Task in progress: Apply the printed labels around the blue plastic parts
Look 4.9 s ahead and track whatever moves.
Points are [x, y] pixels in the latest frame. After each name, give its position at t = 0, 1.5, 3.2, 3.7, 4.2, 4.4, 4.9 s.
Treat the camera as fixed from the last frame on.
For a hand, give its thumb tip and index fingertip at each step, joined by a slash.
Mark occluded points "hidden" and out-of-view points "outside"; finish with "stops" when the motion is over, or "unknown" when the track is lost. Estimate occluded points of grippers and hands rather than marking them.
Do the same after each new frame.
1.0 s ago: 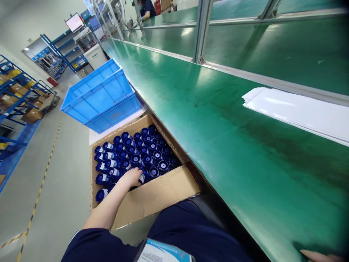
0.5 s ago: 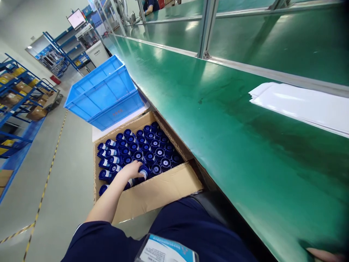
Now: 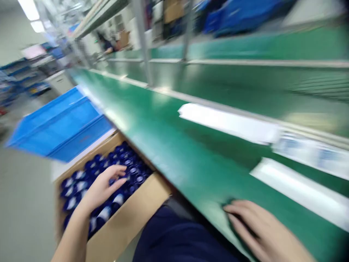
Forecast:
white label backing strip: [303, 193] [346, 151] hidden hidden hidden [288, 97] [288, 97]
left hand: [123, 178]/[125, 167] outside unknown

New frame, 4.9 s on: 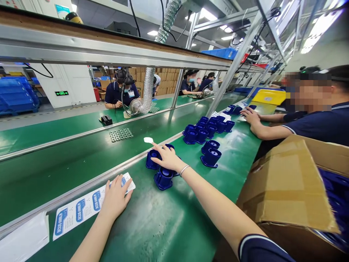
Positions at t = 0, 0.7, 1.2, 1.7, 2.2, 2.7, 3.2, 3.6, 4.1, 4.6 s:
blue and white printed label: [148, 140] [140, 142] [199, 116] [196, 119] [187, 121] [167, 130] [214, 127] [197, 136] [186, 132] [203, 160]
blue plastic part: [153, 159] [136, 171] stops
blue plastic part: [168, 149] [147, 161] [149, 163] stops
blue plastic part: [172, 170] [160, 174] stops
blue plastic part: [164, 178] [149, 190] stops
blue plastic part: hidden [189, 129] [189, 129] [186, 131] [183, 131] [166, 145] [159, 153] stops
blue plastic part: hidden hidden hidden hidden hidden [183, 145] [175, 154] stops
blue plastic part: hidden [191, 136] [191, 136] [189, 138] [187, 142] [171, 158] [170, 164] stops
blue plastic part: [211, 148] [211, 148] [211, 148] [211, 148] [211, 148] [211, 148] [205, 149] [192, 160] [184, 168] [180, 181]
blue plastic part: [211, 158] [211, 158] [211, 158] [211, 158] [211, 158] [211, 158] [207, 157] [197, 173] [187, 190] [187, 190]
right hand: [152, 158]/[152, 143] [146, 158]/[145, 140] [192, 126]/[197, 122] [190, 128]/[197, 120] [184, 131]/[189, 125] [169, 142]/[171, 130] [203, 135]/[213, 128] [190, 147]/[198, 138] [180, 143]/[187, 134] [194, 177]/[205, 161]

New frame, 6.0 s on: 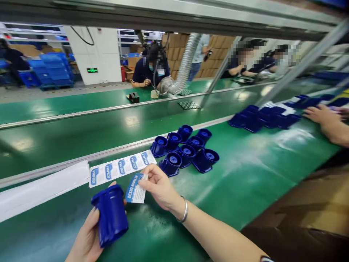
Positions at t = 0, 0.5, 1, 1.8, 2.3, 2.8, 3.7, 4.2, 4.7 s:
blue and white printed label: [136, 188] [141, 181] [141, 191] [140, 205] stops
blue plastic part: [111, 215] [109, 218] [118, 208] [130, 205] [133, 205] stops
left hand: [94, 205]/[112, 193] [97, 203]/[115, 187] [109, 200]/[119, 194] [122, 206]/[117, 189] [122, 206]/[117, 189] [121, 206]/[119, 190] [122, 206]/[120, 190] [123, 206]/[120, 190] [130, 214]/[119, 190]
right hand: [140, 183]/[145, 176] [144, 177]/[145, 174] [137, 193]/[141, 185] [134, 208]/[140, 202] [132, 209]/[141, 207] stops

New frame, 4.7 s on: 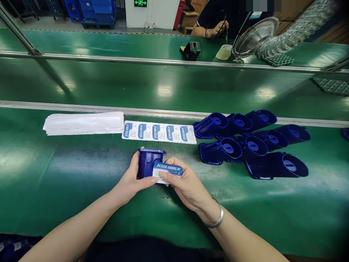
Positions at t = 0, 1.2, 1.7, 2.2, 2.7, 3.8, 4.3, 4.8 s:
blue and white printed label: [167, 173] [166, 172] [166, 172] [162, 170] [156, 172] [162, 172] [156, 179] [150, 169]
blue plastic part: [151, 166] [150, 166] [149, 166] [147, 166] [146, 166] [147, 164] [153, 173] [151, 165]
left hand: [157, 175]/[145, 148] [157, 174]/[144, 147] [157, 175]/[142, 148] [155, 168]/[140, 148] [145, 158]/[139, 146] [152, 172]/[147, 155] [147, 180]/[151, 162] [143, 158]/[157, 159]
right hand: [161, 172]/[168, 173] [163, 171]/[168, 171] [163, 171]/[167, 169] [165, 167]/[163, 160] [163, 175]/[158, 159] [177, 162]/[186, 177] [171, 165]/[178, 181] [180, 154]/[173, 148]

